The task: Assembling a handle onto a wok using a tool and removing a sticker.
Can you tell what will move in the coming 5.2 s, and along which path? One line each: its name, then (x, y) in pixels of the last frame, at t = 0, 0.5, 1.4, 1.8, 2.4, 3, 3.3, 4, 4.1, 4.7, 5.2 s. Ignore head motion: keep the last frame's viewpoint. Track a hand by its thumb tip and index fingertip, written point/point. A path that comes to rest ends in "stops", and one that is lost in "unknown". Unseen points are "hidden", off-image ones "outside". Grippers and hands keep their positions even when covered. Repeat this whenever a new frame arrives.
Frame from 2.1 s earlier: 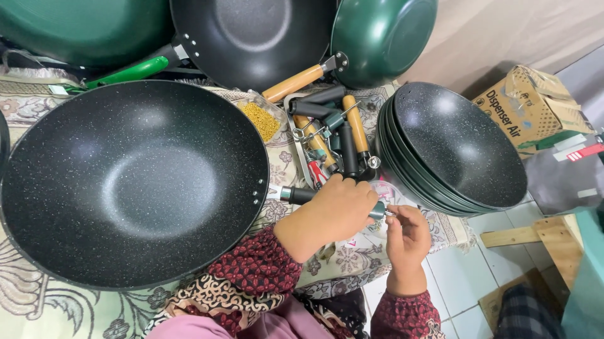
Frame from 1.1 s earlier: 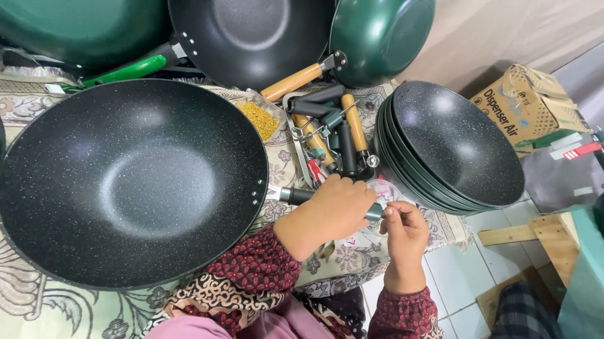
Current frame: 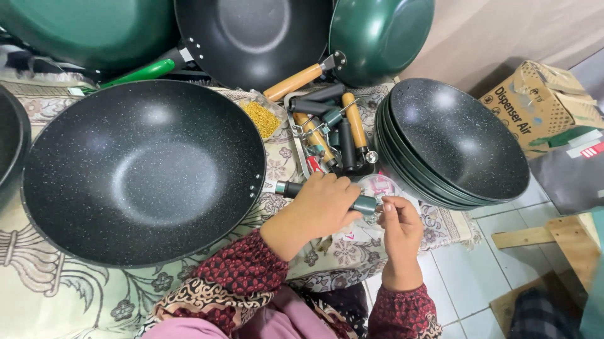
metal hanging ring screw: (381, 208) (374, 199) (371, 195) (373, 196) hidden hidden hidden hidden hidden hidden hidden
gold ball chain: hidden hidden hidden hidden hidden hidden hidden hidden hidden (282, 102) (319, 148)
left hand: (355, 216)/(351, 192) (332, 202)/(331, 176) (331, 202)/(322, 180) (322, 215)/(328, 185) (336, 196)/(344, 186) (322, 206)/(335, 197) (320, 204)/(332, 194) (316, 204)/(332, 193) (316, 203)/(332, 193) (316, 204)/(333, 190) (313, 197)/(322, 191)
right hand: (389, 203)/(384, 199) (379, 193)/(368, 205) (378, 185)/(368, 199) (381, 188)/(370, 201) (340, 166)/(340, 169) (271, 138)/(267, 133) (270, 136)/(269, 134) (269, 128)/(270, 125) (270, 124)/(271, 126) (297, 96)/(293, 91) (337, 141)/(337, 143)

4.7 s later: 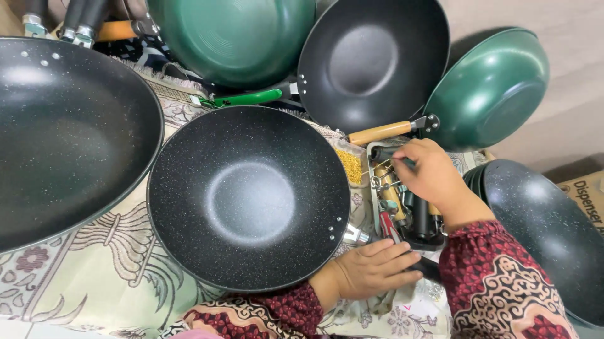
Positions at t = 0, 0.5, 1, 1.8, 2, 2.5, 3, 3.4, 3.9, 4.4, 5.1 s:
gold ball chain: (382, 165) (416, 224) (434, 267) (383, 145) (379, 147) (371, 151) (364, 155) (397, 150) (433, 291) (422, 321) outside
left hand: (396, 277)/(420, 270) (405, 277)/(413, 272) (390, 265)/(395, 259) (396, 284)/(406, 282) (393, 278)/(400, 275) (390, 284)/(394, 277) (392, 279)/(396, 276) (393, 283)/(403, 280) (396, 285)/(404, 280) (423, 332)/(430, 317) outside/(416, 338)
right hand: (399, 163)/(397, 157) (439, 224)/(440, 226) (474, 263)/(475, 263) (391, 145)/(392, 142) (365, 159)/(360, 150) (353, 174)/(352, 172) (378, 154)/(375, 151) (408, 155)/(405, 152) (442, 296)/(445, 293) (426, 327)/(426, 321) outside

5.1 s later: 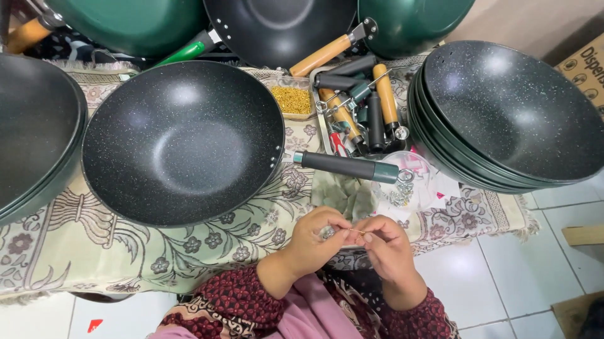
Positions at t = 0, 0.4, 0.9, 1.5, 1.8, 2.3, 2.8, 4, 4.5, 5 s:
gold ball chain: (357, 231) (357, 240) (381, 223) hidden hidden hidden (408, 231) (328, 203) (313, 199) (311, 200)
pink and white paper tag: hidden hidden hidden (396, 212) (396, 212) (391, 221) (346, 239) (307, 199) (313, 209) (314, 210)
left hand: (343, 235)/(347, 228) (353, 242)/(359, 236) (356, 244)/(360, 237) (377, 245)/(391, 228) (378, 243)/(397, 214) (376, 244)/(383, 223) (347, 248)/(356, 230) (304, 201)/(304, 184) (309, 208)/(309, 187) (309, 209)/(310, 190)
right hand: (365, 237)/(365, 236) (358, 246)/(356, 233) (389, 231)/(389, 224) (392, 216)/(416, 220) (389, 217)/(414, 217) (384, 249)/(400, 220) (414, 237)/(413, 233) (330, 204)/(331, 197) (319, 201)/(319, 195) (315, 201)/(315, 196)

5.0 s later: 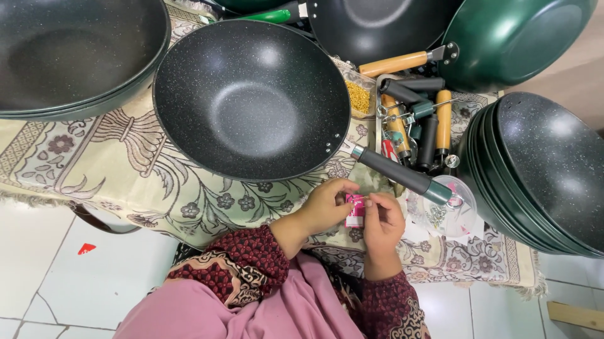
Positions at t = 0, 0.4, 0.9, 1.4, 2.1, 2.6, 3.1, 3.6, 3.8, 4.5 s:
left hand: (352, 208)/(357, 189) (351, 207)/(358, 189) (351, 207)/(358, 190) (351, 207)/(358, 190) (351, 204)/(358, 187) (339, 197)/(358, 186) (346, 204)/(356, 182) (350, 209)/(357, 185) (352, 211)/(357, 186) (347, 209)/(358, 189)
right hand: (367, 200)/(369, 196) (366, 199)/(368, 195) (367, 199)/(368, 194) (367, 200)/(369, 194) (364, 199)/(366, 195) (359, 197)/(359, 193) (361, 199)/(358, 193) (362, 199)/(359, 193) (362, 200)/(358, 195) (358, 202)/(356, 197)

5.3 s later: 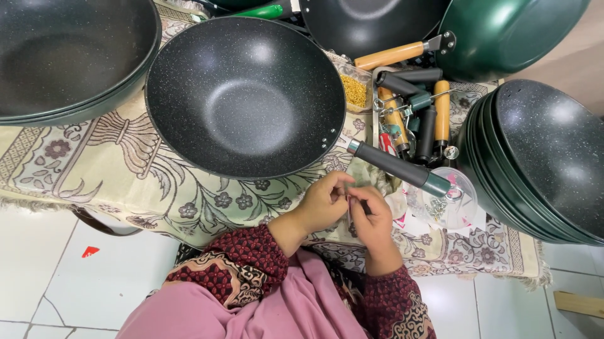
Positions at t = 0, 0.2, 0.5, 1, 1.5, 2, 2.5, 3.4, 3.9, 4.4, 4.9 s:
gold ball chain: (347, 191) (348, 196) (356, 208) (364, 224) (372, 229) hidden hidden (369, 226) (374, 229) (376, 231) (376, 234)
pink and white paper tag: (349, 209) (349, 203) (352, 214) (356, 226) (366, 235) (370, 238) (365, 235) (365, 239) (367, 238) (366, 234) (365, 234)
left hand: (343, 200)/(353, 183) (342, 200)/(353, 185) (345, 209)/(363, 197) (352, 216)/(371, 210) (363, 226)/(386, 228) (363, 226)/(384, 230) (368, 226)/(377, 222) (366, 222)/(367, 225) (361, 224)/(368, 225) (363, 219)/(369, 222) (365, 215)/(368, 222)
right hand: (352, 198)/(347, 190) (353, 208)/(352, 196) (361, 222)/(360, 211) (375, 239)/(376, 230) (356, 247)/(368, 221) (360, 237)/(368, 224) (366, 231)/(374, 219) (364, 231)/(372, 219) (382, 234)/(375, 224) (383, 232)/(376, 223) (379, 233)/(378, 229)

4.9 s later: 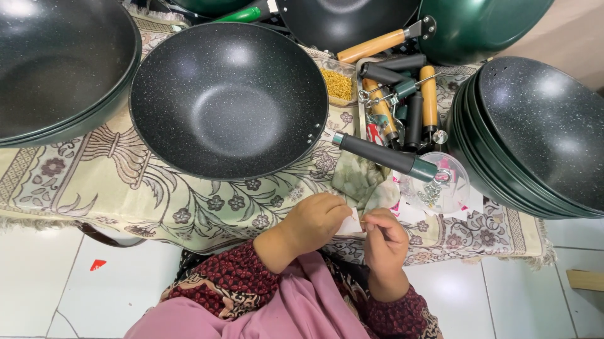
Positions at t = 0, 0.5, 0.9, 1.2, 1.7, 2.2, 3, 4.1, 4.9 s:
gold ball chain: (361, 222) (359, 222) (356, 219) (358, 220) (358, 215) (360, 222) (455, 196) (444, 178) (442, 178)
pink and white paper tag: (350, 223) (347, 222) hidden hidden hidden hidden (449, 203) hidden hidden
left hand: (347, 204)/(350, 211) (348, 207)/(347, 212) (349, 211)/(352, 218) (352, 216)/(356, 223) (348, 213)/(358, 213) (358, 217)/(367, 222) (436, 196)/(440, 196) (445, 168)/(448, 168) (446, 174)/(442, 173)
right hand: (366, 222)/(365, 218) (369, 223)/(366, 220) (360, 223)/(358, 214) (361, 221)/(357, 216) (363, 221)/(360, 214) (354, 228)/(358, 216) (450, 201)/(453, 202) (441, 180)/(437, 177) (437, 181)/(434, 176)

